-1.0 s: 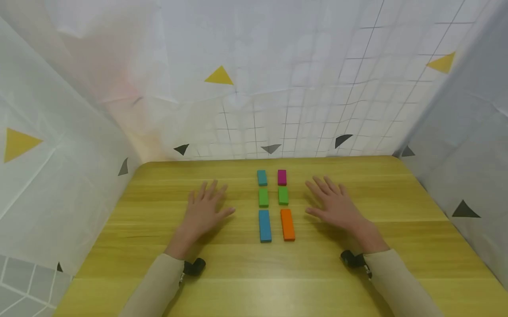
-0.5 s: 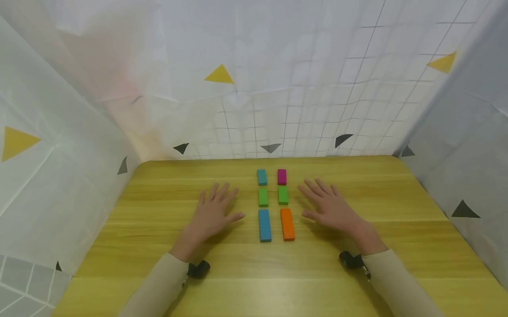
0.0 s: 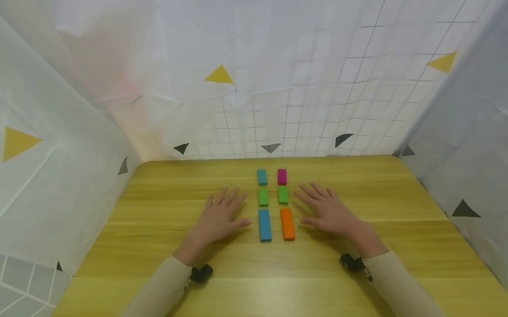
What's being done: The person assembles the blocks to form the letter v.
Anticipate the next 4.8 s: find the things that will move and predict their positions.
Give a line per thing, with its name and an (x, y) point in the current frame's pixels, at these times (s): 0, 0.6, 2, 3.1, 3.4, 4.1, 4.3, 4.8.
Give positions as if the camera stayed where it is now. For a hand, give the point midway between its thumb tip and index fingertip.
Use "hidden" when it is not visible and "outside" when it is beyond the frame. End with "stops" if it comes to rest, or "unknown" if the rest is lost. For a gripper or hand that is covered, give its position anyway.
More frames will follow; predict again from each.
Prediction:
left hand: (253, 207) (262, 215) (271, 226) (271, 228) (271, 228) (273, 228) (274, 228) (275, 232)
right hand: (302, 206) (296, 214) (291, 224) unknown

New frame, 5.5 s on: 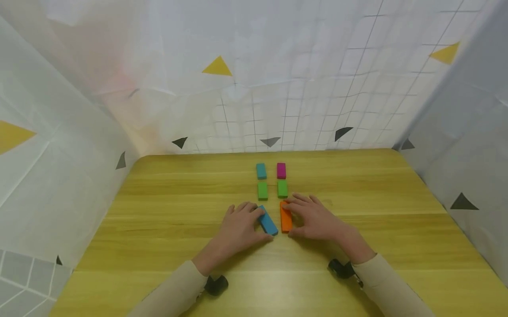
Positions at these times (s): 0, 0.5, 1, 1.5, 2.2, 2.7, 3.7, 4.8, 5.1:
left hand: (274, 225) (274, 225) (274, 225) (274, 225) (274, 223) (273, 222) (282, 234) (288, 245) (288, 245)
right hand: (290, 220) (289, 219) (290, 221) (289, 223) (288, 221) (288, 219) (292, 208) (295, 198) (294, 196)

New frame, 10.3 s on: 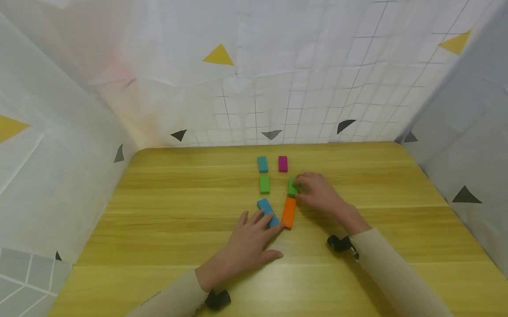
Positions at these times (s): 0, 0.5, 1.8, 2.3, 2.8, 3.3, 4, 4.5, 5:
right hand: (300, 191) (300, 192) (299, 192) (299, 192) (299, 193) (298, 193) (298, 184) (298, 177) (298, 167)

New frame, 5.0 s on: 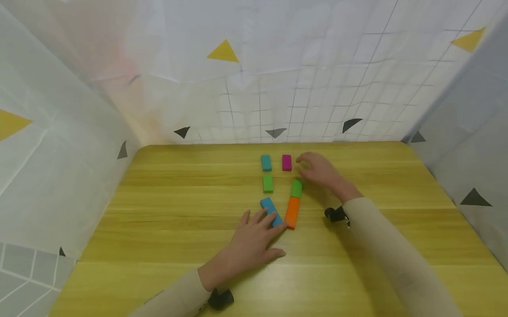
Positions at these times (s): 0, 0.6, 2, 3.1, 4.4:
right hand: (302, 166) (299, 165) (292, 165) (292, 164) (296, 165)

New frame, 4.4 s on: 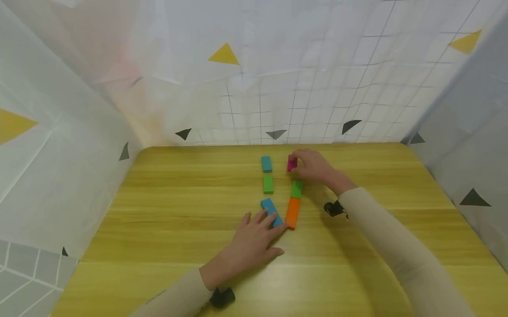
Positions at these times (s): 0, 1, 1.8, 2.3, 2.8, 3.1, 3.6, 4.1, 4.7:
short magenta block: (292, 164) (300, 167) (302, 170) stops
right hand: (296, 166) (305, 170) (305, 173) stops

